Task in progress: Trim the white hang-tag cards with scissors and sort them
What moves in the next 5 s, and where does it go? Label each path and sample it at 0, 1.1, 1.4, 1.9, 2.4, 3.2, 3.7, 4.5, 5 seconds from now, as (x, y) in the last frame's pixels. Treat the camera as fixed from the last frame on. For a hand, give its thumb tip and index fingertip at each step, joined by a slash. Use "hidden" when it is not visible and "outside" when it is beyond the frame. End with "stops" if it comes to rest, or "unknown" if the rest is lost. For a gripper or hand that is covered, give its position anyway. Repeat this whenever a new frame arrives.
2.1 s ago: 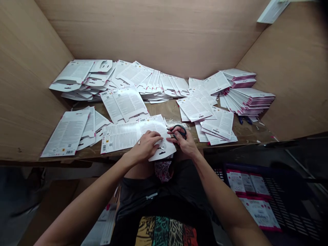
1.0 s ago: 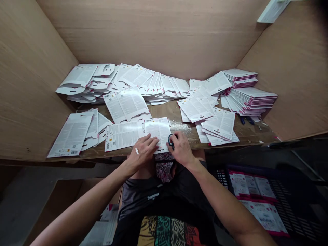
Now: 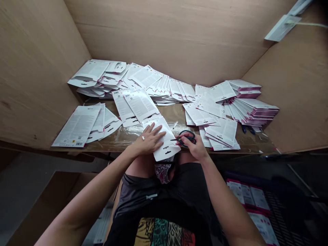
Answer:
black-handled scissors: (186, 137) (184, 131) (184, 131) (184, 132) (182, 133) (173, 149) (172, 149) (207, 137) (186, 140)
white hang-tag card: (160, 137) (162, 136) (162, 136) (164, 136) (163, 135) (165, 135) (164, 135) (187, 130) (207, 98)
white hang-tag card: (142, 106) (142, 106) (142, 106) (142, 106) (142, 106) (142, 106) (142, 106) (142, 106) (164, 141)
left hand: (162, 143)/(165, 134) (169, 141)/(171, 142) (169, 141)/(169, 143) (168, 141)/(171, 142) (170, 177)/(170, 166) (163, 152)/(164, 155) (163, 157)/(161, 150) (168, 149)/(166, 130) (164, 147)/(171, 143)
right hand: (181, 137)/(180, 138) (183, 129)/(180, 131) (182, 130)/(179, 133) (182, 131)/(179, 133) (178, 132)/(175, 134) (168, 158)/(171, 151) (169, 156)/(171, 152) (198, 137)/(202, 134) (184, 139)/(183, 141)

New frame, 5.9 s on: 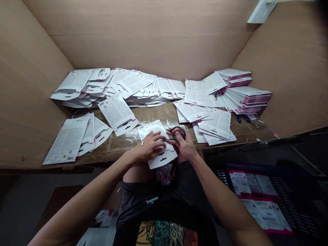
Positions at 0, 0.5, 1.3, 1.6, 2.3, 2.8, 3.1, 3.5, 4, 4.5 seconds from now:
black-handled scissors: (177, 134) (177, 136) (178, 147) (206, 121) (170, 140) (166, 140) (166, 142) (166, 135) stops
white hang-tag card: (157, 143) (158, 141) (155, 142) (181, 124) (196, 116) stops
white hang-tag card: (118, 114) (118, 114) (118, 114) (115, 115) (143, 141) stops
left hand: (160, 150)/(165, 149) (161, 212)/(165, 207) (152, 161)/(160, 152) (147, 135)/(141, 119) (148, 150)/(151, 145) (149, 150)/(151, 145) (149, 150)/(151, 145) (153, 145)/(154, 144) (152, 144)/(153, 143) (161, 192)/(159, 195)
right hand: (177, 132)/(175, 133) (173, 136)/(169, 137) (171, 147)/(173, 148) (194, 124)/(198, 123) (165, 141)/(163, 141) (161, 141)/(160, 141) (162, 141)/(161, 143) (163, 134)/(161, 135) stops

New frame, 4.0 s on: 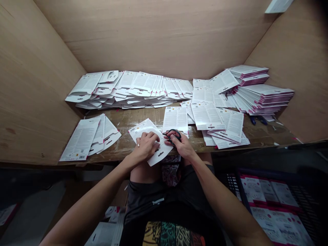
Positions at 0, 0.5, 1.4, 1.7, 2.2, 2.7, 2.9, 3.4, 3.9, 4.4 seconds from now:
black-handled scissors: (173, 135) (173, 136) (168, 147) (168, 147) (163, 154) (161, 149) (161, 149) (213, 127) (191, 143) (183, 145)
white hang-tag card: (151, 141) (151, 142) (150, 142) (150, 142) (149, 144) (147, 140) (147, 139) (182, 116) (197, 109) (197, 109)
white hang-tag card: (175, 120) (175, 120) (175, 120) (175, 120) (175, 120) (175, 120) (175, 120) (175, 120) (162, 139) (162, 140)
left hand: (158, 145)/(159, 144) (167, 195)/(165, 198) (156, 151)/(157, 153) (154, 149)/(157, 151) (149, 173)/(143, 164) (148, 154)/(151, 147) (147, 158)/(151, 150) (175, 134)/(177, 118) (161, 150)/(164, 139) (161, 152)/(164, 139)
right hand: (170, 135)/(168, 137) (170, 135)/(168, 138) (166, 149)/(161, 149) (165, 150)/(160, 149) (160, 164)/(160, 158) (161, 153)/(157, 150) (164, 153)/(160, 155) (200, 127)/(200, 129) (187, 143)/(184, 144) (179, 145)/(176, 146)

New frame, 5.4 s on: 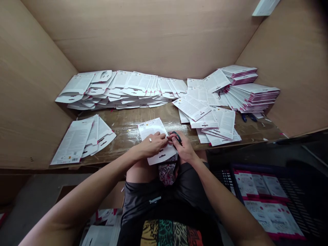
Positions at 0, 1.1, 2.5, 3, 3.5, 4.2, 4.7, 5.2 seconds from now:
black-handled scissors: (176, 137) (171, 154) (177, 143) (176, 144) (174, 136) (171, 153) (168, 152) (215, 115)
white hang-tag card: (157, 140) (157, 140) (192, 98) (192, 98) (192, 98) (192, 98) (192, 98) hidden
white hang-tag card: (72, 141) (72, 141) (154, 146) (155, 143) (156, 145) (155, 142) (153, 141) (199, 105)
left hand: (162, 144)/(163, 146) (158, 157)/(156, 154) (154, 145)/(154, 147) (158, 144)/(157, 145) (163, 149)/(164, 148) (161, 169)/(154, 155) (148, 160)/(158, 152) (101, 141)/(101, 136)
right hand: (172, 138)/(169, 139) (165, 159)/(168, 155) (173, 142)/(171, 143) (172, 145)/(171, 147) (170, 136)/(166, 137) (165, 166)/(167, 156) (165, 155)/(163, 152) (208, 120)/(208, 117)

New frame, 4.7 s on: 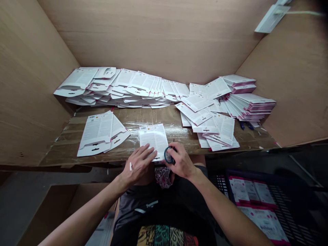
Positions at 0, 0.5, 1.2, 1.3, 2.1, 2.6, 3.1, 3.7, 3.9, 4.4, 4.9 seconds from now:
black-handled scissors: (170, 154) (219, 120) (176, 141) (175, 142) (172, 136) (173, 137) (172, 137) (172, 151) (168, 144) (203, 124) (179, 145)
white hang-tag card: (154, 142) (202, 109) (195, 102) (195, 102) (195, 102) (195, 102) (195, 102) (195, 102) (195, 102) hidden hidden
white hang-tag card: (96, 134) (94, 133) (151, 140) (151, 140) (153, 140) (154, 140) (150, 147) (155, 139) (154, 139) (188, 113) (200, 113)
white hang-tag card: (119, 131) (119, 131) (119, 131) (119, 131) (119, 131) (119, 131) (119, 131) (119, 131) (119, 131) (114, 134) (153, 141)
left hand: (149, 161)/(159, 153) (101, 138)/(100, 133) (155, 144)/(159, 139) (155, 144)/(159, 140) (158, 143)/(161, 143) (159, 146)/(161, 146) (161, 240)/(164, 239) (157, 159)/(156, 154) (155, 153)/(159, 148) (130, 135)/(116, 127) (157, 144)/(158, 135)
right hand: (167, 157)/(164, 154) (212, 124)/(212, 122) (171, 142)/(169, 143) (171, 142)/(169, 143) (170, 136)/(166, 137) (169, 136)/(165, 138) (169, 136)/(165, 137) (167, 158)/(168, 155) (169, 146)/(167, 145) (198, 127)/(192, 126) (173, 146)/(171, 147)

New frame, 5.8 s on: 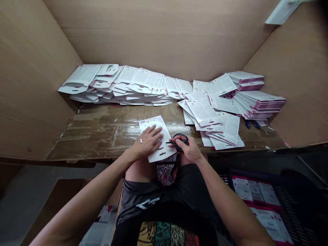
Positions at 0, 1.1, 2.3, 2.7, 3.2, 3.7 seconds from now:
black-handled scissors: (179, 141) (182, 136) (171, 141) (216, 123) (224, 125) (178, 151)
white hang-tag card: (157, 138) (158, 137) (155, 137) (194, 120) (207, 110) (207, 110)
bunch of white hang-tag cards: (145, 80) (145, 80) (145, 80) (145, 80) (148, 81) (135, 120)
left hand: (160, 142)/(163, 137) (161, 143)/(164, 142) (152, 155)/(161, 147) (170, 147)/(176, 136) (149, 91)/(153, 91) (136, 141)/(146, 137)
right hand: (175, 140)/(173, 142) (182, 134)/(178, 136) (172, 144)/(169, 142) (208, 125)/(208, 122) (218, 123)/(217, 124) (177, 152)/(173, 151)

